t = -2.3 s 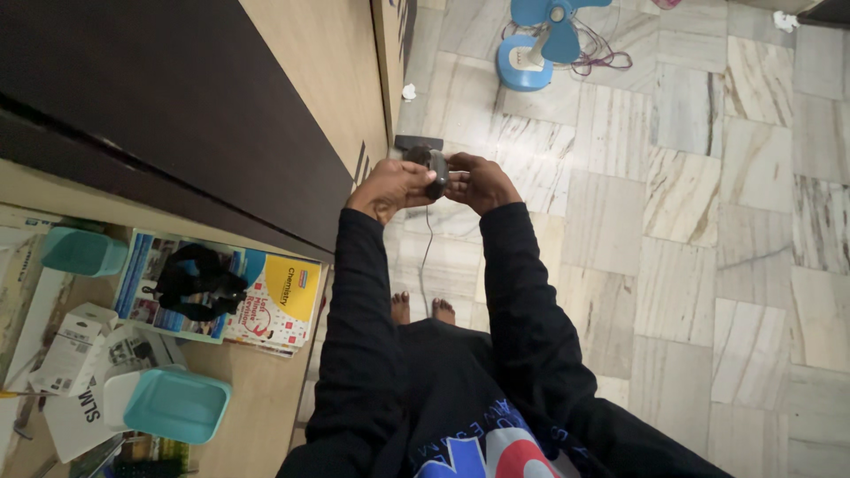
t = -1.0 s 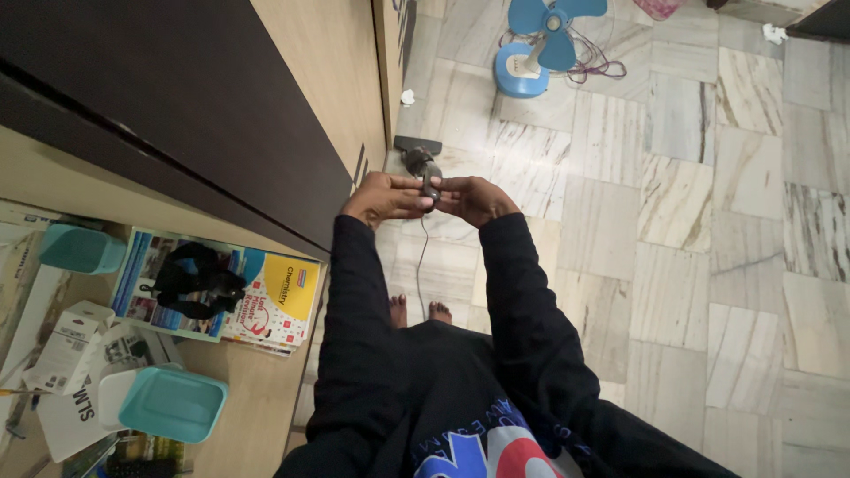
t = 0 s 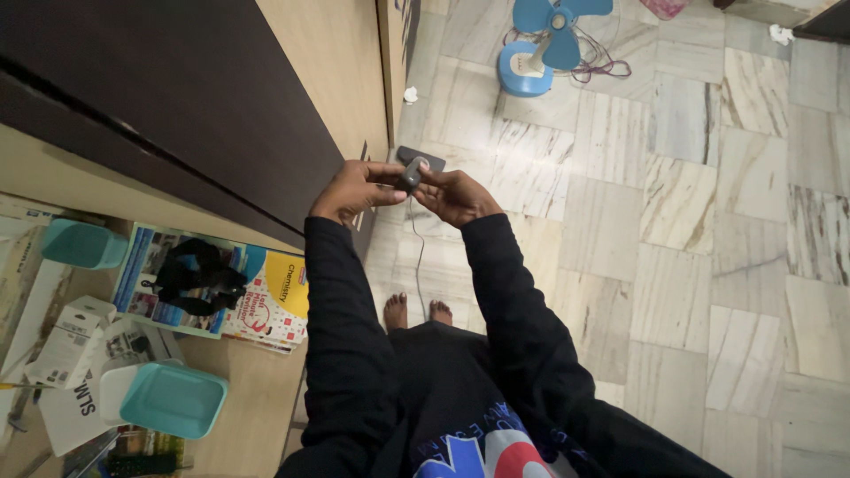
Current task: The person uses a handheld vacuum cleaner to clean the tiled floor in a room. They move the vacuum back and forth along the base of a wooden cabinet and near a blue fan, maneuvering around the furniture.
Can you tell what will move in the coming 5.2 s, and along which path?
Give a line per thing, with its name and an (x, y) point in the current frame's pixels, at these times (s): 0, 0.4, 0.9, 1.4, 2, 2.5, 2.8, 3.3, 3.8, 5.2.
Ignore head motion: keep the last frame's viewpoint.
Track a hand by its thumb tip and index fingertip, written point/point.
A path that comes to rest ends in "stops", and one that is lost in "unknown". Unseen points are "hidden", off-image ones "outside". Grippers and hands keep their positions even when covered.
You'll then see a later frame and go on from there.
grey corded stick vacuum cleaner: (416, 169) (421, 161) (423, 160) (435, 155) (445, 161) (449, 155) (449, 151) (450, 155) (445, 165) (460, 122)
left hand: (401, 199)/(406, 172) (392, 199)/(396, 177) (396, 194)/(400, 172) (405, 202)/(407, 192) (438, 205)/(436, 212) (450, 209)/(437, 225) (454, 210)/(443, 224) (456, 206)/(450, 219) (459, 204)/(450, 228) (474, 174)/(469, 189)
right hand: (425, 166)/(417, 167) (414, 178)/(409, 179) (419, 172)/(416, 173) (423, 189)/(418, 191) (460, 194)/(453, 200) (458, 201)/(453, 203) (460, 204)/(454, 207) (469, 202)/(464, 207) (465, 209)/(461, 214) (484, 181)/(475, 187)

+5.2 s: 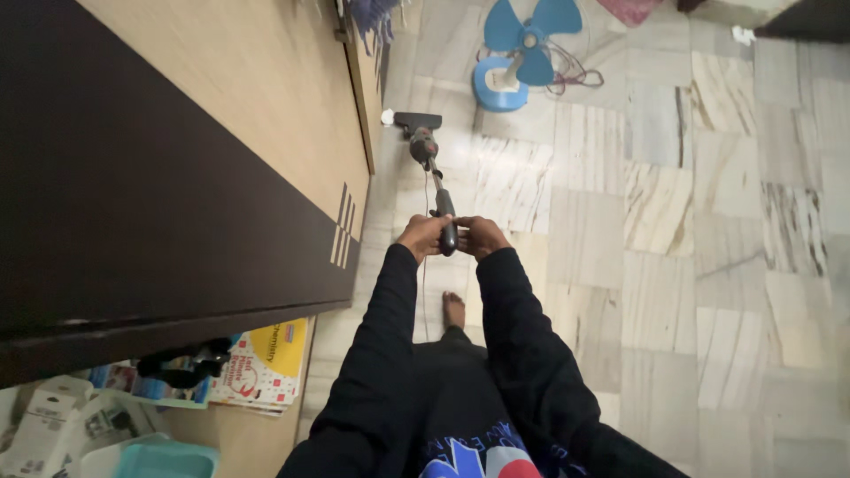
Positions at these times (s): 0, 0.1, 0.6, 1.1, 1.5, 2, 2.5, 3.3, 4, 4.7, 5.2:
grey corded stick vacuum cleaner: (432, 162) (439, 151) (452, 129) (461, 134) (460, 127) (451, 108) (448, 105) (465, 107) (451, 100) (457, 105) (479, 115)
left hand: (449, 215)/(446, 228) (456, 207)/(453, 219) (469, 184)/(466, 195) (481, 164)/(483, 180) (482, 174)/(482, 187) (474, 153)/(476, 161) (470, 142)/(468, 155) (524, 135)/(510, 151) (495, 135)/(483, 147) (506, 140)/(493, 154) (566, 146)/(552, 157)
right hand: (461, 219)/(452, 224) (465, 211)/(458, 216) (477, 179)/(471, 185) (490, 162)/(487, 173) (487, 167)/(479, 174) (476, 150)/(468, 153) (465, 138)/(461, 143) (510, 134)/(506, 142) (480, 135)/(474, 141) (496, 138)/(492, 148) (547, 140)/(542, 148)

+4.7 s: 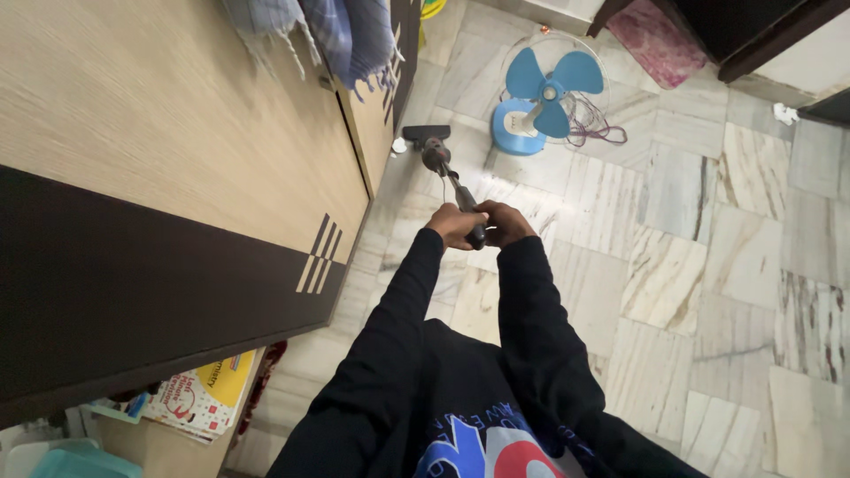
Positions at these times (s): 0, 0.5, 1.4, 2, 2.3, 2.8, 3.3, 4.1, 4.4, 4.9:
grey corded stick vacuum cleaner: (444, 167) (464, 182) (454, 164) (452, 175) (462, 182) (466, 172) (465, 165) (451, 160) (444, 153) (438, 167)
left hand: (485, 215)/(473, 223) (544, 236)/(533, 239) (522, 219)/(512, 223) (514, 228)/(500, 233) (546, 232)/(539, 235) (518, 195)/(532, 218) (513, 186)/(536, 207) (485, 189)/(504, 201) (470, 187)/(486, 198) (460, 203)/(469, 215)
right hand: (480, 205)/(476, 214) (534, 216)/(528, 223) (503, 213)/(497, 216) (505, 215)/(496, 217) (533, 212)/(528, 223) (567, 188)/(549, 196) (555, 194)/(546, 193) (526, 190)/(517, 193) (510, 188)/(497, 190) (486, 198)/(476, 208)

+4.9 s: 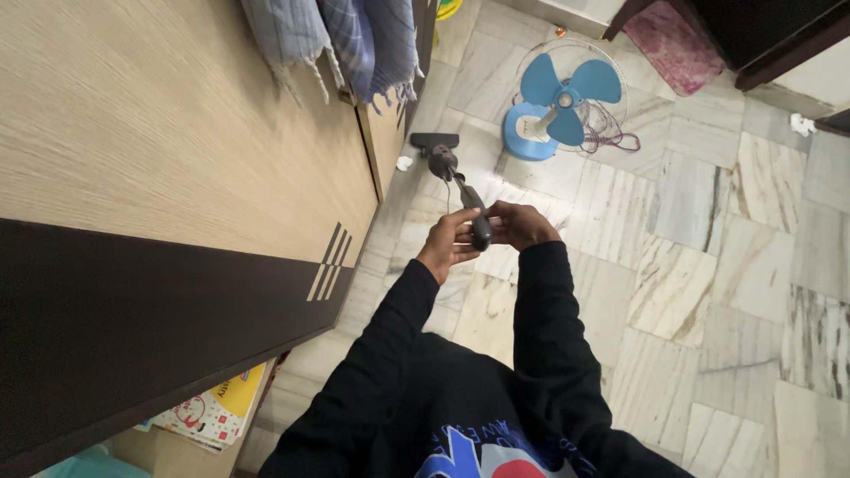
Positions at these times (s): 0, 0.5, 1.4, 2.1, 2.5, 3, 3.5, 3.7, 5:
grey corded stick vacuum cleaner: (450, 173) (447, 162) (443, 133) (447, 115) (446, 107) (452, 73) (452, 60) (450, 58) (419, 130)
left hand: (472, 211)/(480, 223) (463, 201)/(469, 211) (437, 177)/(438, 195) (443, 176)/(440, 193) (445, 169)/(443, 186) (454, 122)/(453, 141) (446, 87)/(444, 103) (440, 93)/(431, 111) (393, 193)/(388, 210)
right hand: (497, 205)/(487, 215) (485, 200)/(474, 206) (456, 185)/(449, 187) (456, 183)/(451, 185) (453, 173)/(446, 172) (454, 131)/(446, 133) (443, 105)/(439, 108) (435, 111)/(432, 111) (405, 195)/(396, 198)

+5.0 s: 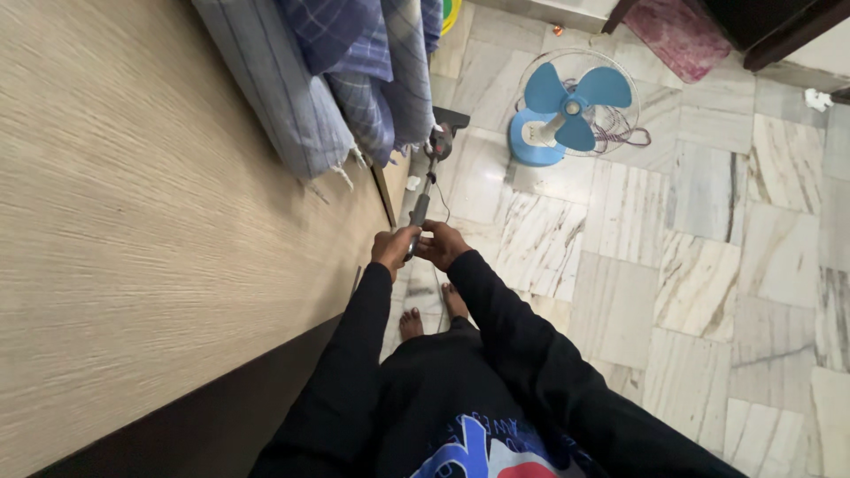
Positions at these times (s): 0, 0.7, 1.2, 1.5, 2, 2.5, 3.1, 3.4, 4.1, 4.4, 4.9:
grey corded stick vacuum cleaner: (434, 159) (430, 187) (435, 200) (435, 211) (440, 207) (444, 201) (445, 214) (442, 199) (434, 225) (436, 237) (438, 249)
left hand: (417, 228)/(413, 243) (412, 271)/(409, 286) (416, 267)/(420, 277) (415, 254)/(422, 267) (430, 259)/(432, 267) (439, 265)/(440, 266) (441, 263)/(444, 267) (439, 275)/(437, 272) (427, 299)/(423, 301) (426, 314)/(420, 317) (449, 321)/(444, 331)
right hand: (425, 223)/(416, 226) (417, 261)/(413, 266) (434, 252)/(421, 252) (438, 240)/(431, 251) (441, 242)/(438, 249) (452, 240)/(442, 246) (452, 235)/(450, 249) (447, 247)/(438, 252) (439, 270)/(430, 276) (432, 280)/(426, 289) (446, 285)/(442, 295)

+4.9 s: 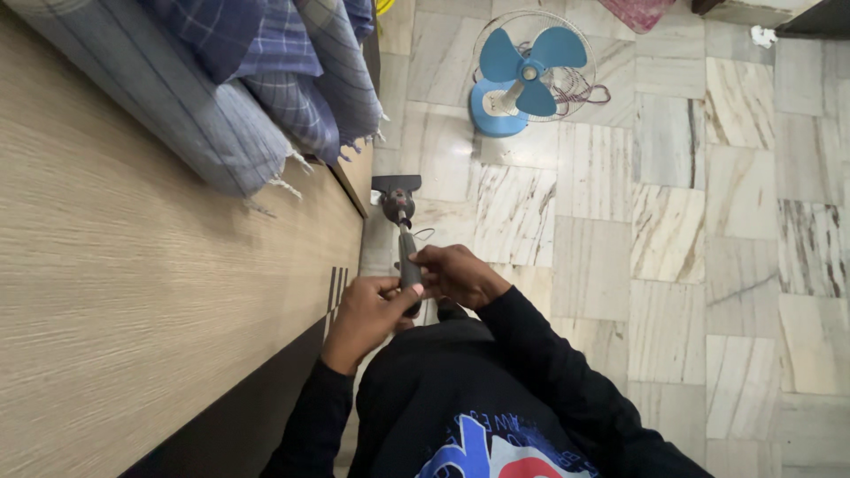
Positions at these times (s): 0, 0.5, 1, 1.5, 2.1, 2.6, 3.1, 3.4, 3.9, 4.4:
grey corded stick vacuum cleaner: (401, 216) (402, 215) (403, 224) (396, 223) (398, 189) (400, 202) (400, 202) (401, 181) (401, 196) (399, 214)
left hand: (419, 287)/(416, 298) (421, 275)/(416, 285) (427, 303)/(417, 303) (406, 327)/(403, 324) (408, 299)/(402, 293) (418, 295)/(408, 291) (414, 312)/(401, 304) (416, 293)/(405, 289) (420, 296)/(410, 294) (410, 291)/(411, 289)
right hand: (415, 253)/(412, 264) (418, 241)/(415, 251) (423, 268)/(417, 277) (408, 284)/(402, 292) (408, 263)/(407, 270) (416, 255)/(412, 266) (413, 271)/(408, 278) (414, 257)/(410, 267) stops

